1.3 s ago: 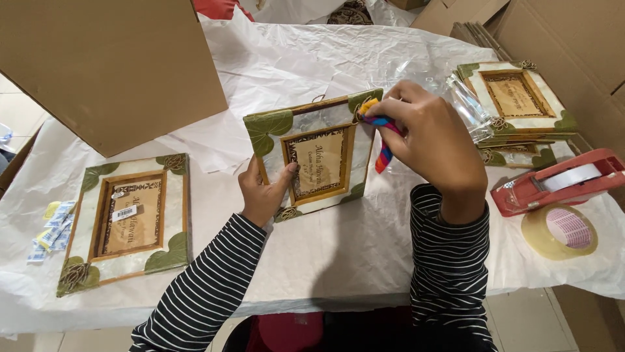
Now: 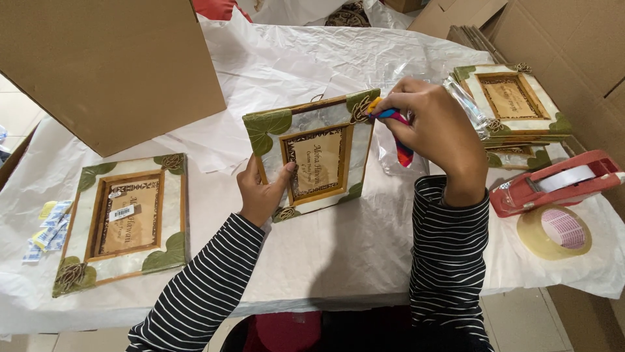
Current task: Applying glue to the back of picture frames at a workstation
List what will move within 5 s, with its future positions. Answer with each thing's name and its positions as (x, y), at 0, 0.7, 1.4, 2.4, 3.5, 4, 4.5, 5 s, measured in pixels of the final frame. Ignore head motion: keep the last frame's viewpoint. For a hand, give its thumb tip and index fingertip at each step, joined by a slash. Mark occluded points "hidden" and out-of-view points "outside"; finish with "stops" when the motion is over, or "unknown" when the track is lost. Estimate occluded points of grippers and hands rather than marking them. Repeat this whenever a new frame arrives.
right hand: (383, 121)/(378, 115) (384, 117)/(379, 100) (378, 123)/(370, 111) (385, 115)/(371, 112) (385, 119)/(380, 114) (386, 119)/(379, 115) (384, 117)/(381, 108) (383, 120)/(381, 109)

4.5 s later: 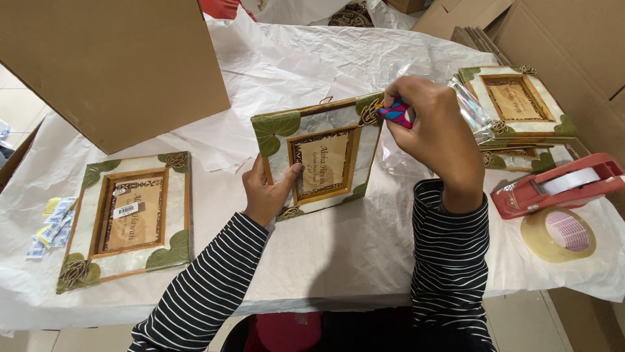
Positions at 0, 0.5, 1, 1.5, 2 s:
multicolored cloth: (397, 114) (396, 114) (392, 118) (394, 118) (382, 121)
right hand: (389, 117)/(386, 108) (388, 120)/(387, 109) (383, 122)/(383, 115) (387, 124)/(387, 115) (376, 129)/(376, 119)

